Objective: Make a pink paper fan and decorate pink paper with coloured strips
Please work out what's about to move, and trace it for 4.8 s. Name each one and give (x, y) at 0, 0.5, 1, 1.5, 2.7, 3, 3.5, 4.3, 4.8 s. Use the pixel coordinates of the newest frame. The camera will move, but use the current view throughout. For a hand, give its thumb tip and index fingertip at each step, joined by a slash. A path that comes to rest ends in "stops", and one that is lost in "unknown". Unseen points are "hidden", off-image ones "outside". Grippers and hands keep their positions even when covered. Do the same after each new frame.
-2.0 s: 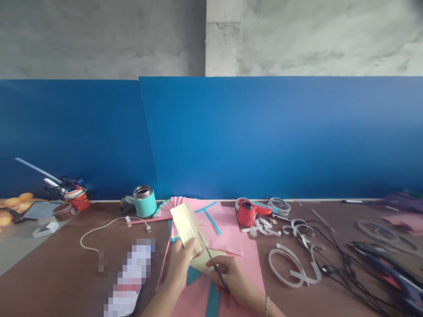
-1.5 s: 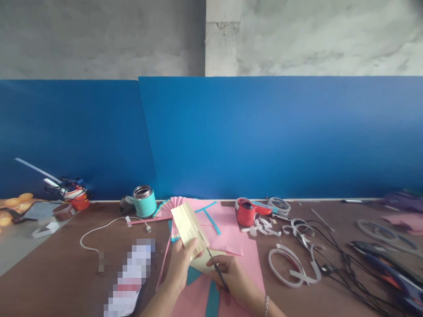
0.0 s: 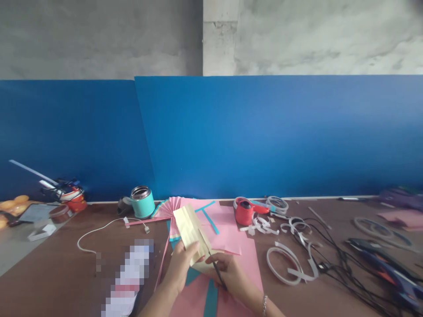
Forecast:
creased yellow paper: (190, 231) (193, 233) (195, 235) (196, 241) (200, 244) stops
left hand: (203, 241)/(200, 238) (204, 243)/(201, 240) (206, 243)/(206, 241) (198, 237)/(192, 251) (203, 239)/(203, 243) (203, 240)/(205, 242) (204, 241)/(206, 243) (205, 242)/(208, 246) (206, 240)/(208, 246)

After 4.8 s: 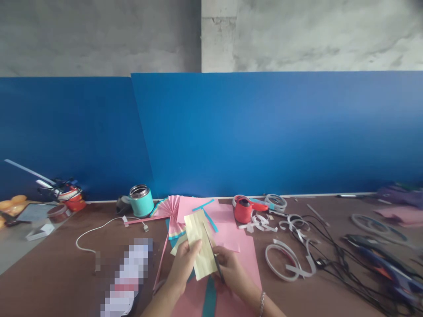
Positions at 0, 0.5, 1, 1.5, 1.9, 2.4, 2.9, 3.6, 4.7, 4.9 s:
creased yellow paper: (201, 244) (202, 245) (203, 246) (203, 246) (204, 247) (205, 249) (205, 250) (207, 253) (208, 255) (195, 240)
left hand: (204, 238)/(207, 244) (205, 239)/(209, 241) (206, 241)/(210, 244) (206, 241)/(209, 244) (206, 242)/(209, 243) (208, 243)/(211, 248) (208, 244)/(211, 248) (211, 247)/(213, 252) (210, 247)/(210, 258) (200, 238)/(201, 241)
right hand: (212, 268)/(205, 256) (206, 264)/(204, 256) (206, 262)/(204, 255) (207, 264)/(203, 255) (206, 263)/(203, 255) (206, 260)/(204, 255) (207, 259)/(205, 254) (207, 257)/(207, 253) (212, 256)/(213, 252) (211, 257)/(210, 252)

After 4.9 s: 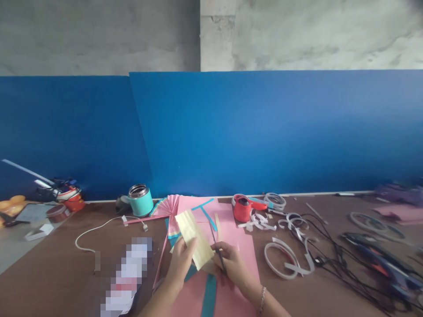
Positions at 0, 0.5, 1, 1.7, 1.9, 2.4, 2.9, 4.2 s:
black-handled scissors: (218, 251) (214, 262) stops
creased yellow paper: (195, 239) (179, 228) (185, 231) stops
left hand: (199, 237)/(200, 240) (186, 231)/(184, 226) (192, 235)/(189, 225) (192, 234)/(190, 225) (193, 235)/(190, 226) (192, 235)/(190, 227) (192, 235)/(190, 227) (195, 237)/(193, 230)
right hand: (210, 256)/(210, 251) (205, 271)/(206, 270) (206, 274)/(204, 273) (203, 272)/(205, 274) (203, 273)/(205, 274) (204, 273)/(206, 273) (206, 273)/(206, 272) (206, 273)/(206, 269)

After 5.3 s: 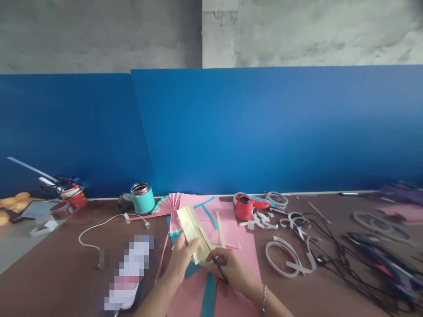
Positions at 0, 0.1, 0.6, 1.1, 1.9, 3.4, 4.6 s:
creased yellow paper: (193, 233) (193, 233) (195, 235) (196, 236) (198, 239) (204, 245) (205, 248)
left hand: (200, 238)/(199, 232) (201, 239)/(199, 232) (197, 231)/(198, 237) (197, 232)/(199, 236) (201, 235)/(202, 236) (207, 238)/(209, 244) (210, 241)/(211, 247)

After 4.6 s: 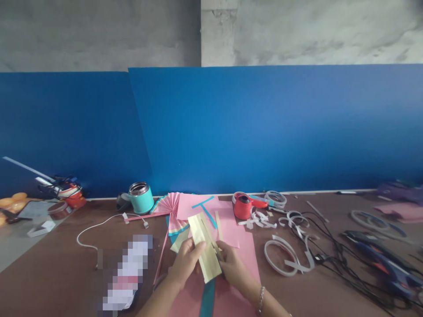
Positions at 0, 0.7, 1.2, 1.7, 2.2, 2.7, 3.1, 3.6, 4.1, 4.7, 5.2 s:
black-handled scissors: (217, 253) (218, 250) (218, 249) (221, 249) (230, 255) (229, 260) (247, 242) (230, 248) (228, 252) (248, 232) (253, 236)
creased yellow paper: (204, 247) (207, 252) (208, 254) (195, 244) (176, 239) stops
pink paper sheet: (198, 206) (198, 206) (198, 206) (198, 206) (198, 206) (198, 206) (198, 206) (198, 206) (198, 206) (182, 189) (163, 201)
yellow paper strip: hidden hidden hidden (226, 239) (226, 243) (232, 239) (236, 235) (241, 231) (225, 258) stops
left hand: (209, 241)/(210, 246) (211, 245)/(213, 251) (213, 247)/(216, 248) (198, 239)/(200, 244) (173, 234)/(169, 227) (213, 257)/(216, 243) (199, 252)/(205, 238) (192, 245)/(198, 234) (187, 214)/(187, 214) (196, 194)/(197, 191) (160, 203)/(155, 199)
right hand: (205, 258)/(207, 253) (205, 256)/(208, 251) (206, 255)/(208, 249) (214, 250)/(214, 239) (225, 266)/(223, 252) (246, 261)/(212, 262) (234, 240)/(241, 241) (228, 256)/(224, 249) (232, 251)/(216, 237) (248, 237)/(248, 234) unknown

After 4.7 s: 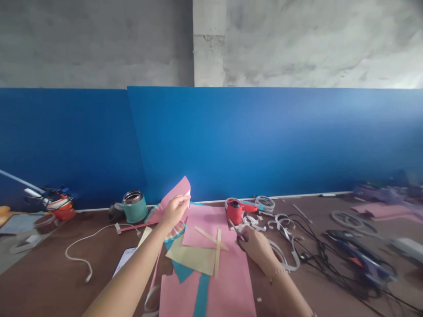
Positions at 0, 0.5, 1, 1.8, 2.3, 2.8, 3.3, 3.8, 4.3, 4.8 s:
black-handled scissors: (239, 236) (244, 239) (249, 243) stops
pink paper sheet: (176, 195) (157, 209) (155, 218) (170, 212) (182, 207) (199, 229) (211, 264) (210, 273) (211, 286) (190, 293)
blue paper strip: (196, 209) (196, 209) (177, 207) (201, 217) (212, 221) (211, 222) (209, 224) stops
blue paper strip: (203, 222) (203, 222) (169, 218) (204, 220) (235, 249) stops
left hand: (189, 200)/(190, 197) (154, 211)/(149, 207) (155, 223)/(154, 221) unknown

